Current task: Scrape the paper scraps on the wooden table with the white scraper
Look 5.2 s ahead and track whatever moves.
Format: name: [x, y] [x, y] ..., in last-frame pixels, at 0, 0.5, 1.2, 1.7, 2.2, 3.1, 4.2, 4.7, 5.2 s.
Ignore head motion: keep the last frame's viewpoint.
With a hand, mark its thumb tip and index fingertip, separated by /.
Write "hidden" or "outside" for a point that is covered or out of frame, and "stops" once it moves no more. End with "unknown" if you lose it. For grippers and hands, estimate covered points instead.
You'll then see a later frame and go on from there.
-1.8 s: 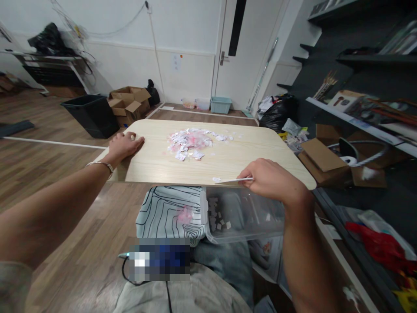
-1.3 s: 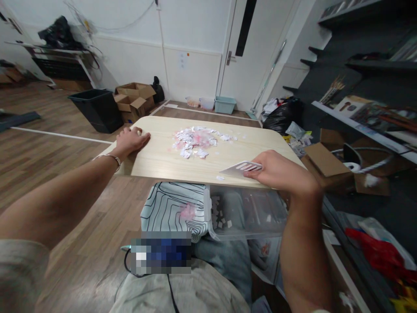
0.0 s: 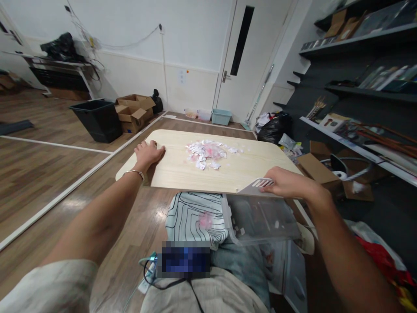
white slotted scraper: [257, 186] [255, 182] [249, 177] [255, 181] [255, 180] stops
left hand: [163, 147]/[154, 145] [163, 147]/[153, 145] [162, 147]/[153, 145] [161, 160]/[157, 163] [157, 245]/[157, 244] [168, 259]/[167, 251] [172, 252]/[172, 255] [172, 257]/[174, 252] [180, 255]/[182, 245]
right hand: [259, 191]/[274, 192] [261, 185]/[271, 191] [257, 178]/[259, 184] [259, 183]/[261, 187] unknown

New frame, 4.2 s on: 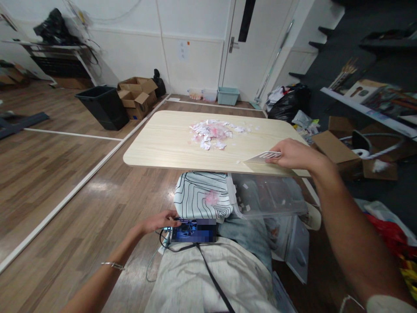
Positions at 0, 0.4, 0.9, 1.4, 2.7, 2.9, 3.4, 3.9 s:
smartphone with charging cable: [194, 231] [194, 231] [194, 231] [194, 231] [168, 225] [163, 223] [163, 217] [171, 217]
left hand: [182, 224]/[183, 226] [183, 228]/[185, 224] [190, 226]/[192, 219] [190, 226]/[193, 214] unknown

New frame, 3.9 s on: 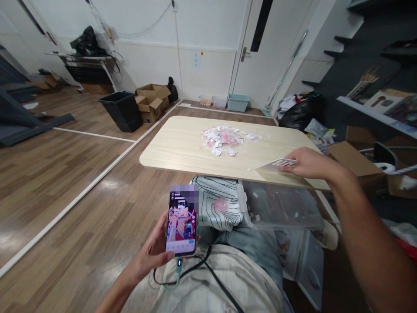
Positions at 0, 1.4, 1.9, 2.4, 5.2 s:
white slotted scraper: [276, 164] [278, 168] [282, 173] hidden hidden
smartphone with charging cable: [182, 220] [195, 228] [195, 223] [196, 223] [192, 209]
left hand: [170, 249]/[172, 205] [188, 245]/[178, 208] [188, 240]/[179, 203] [192, 239]/[180, 202] [194, 227]/[182, 197]
right hand: [279, 170]/[294, 172] [280, 172]/[298, 173] [284, 178]/[301, 181] unknown

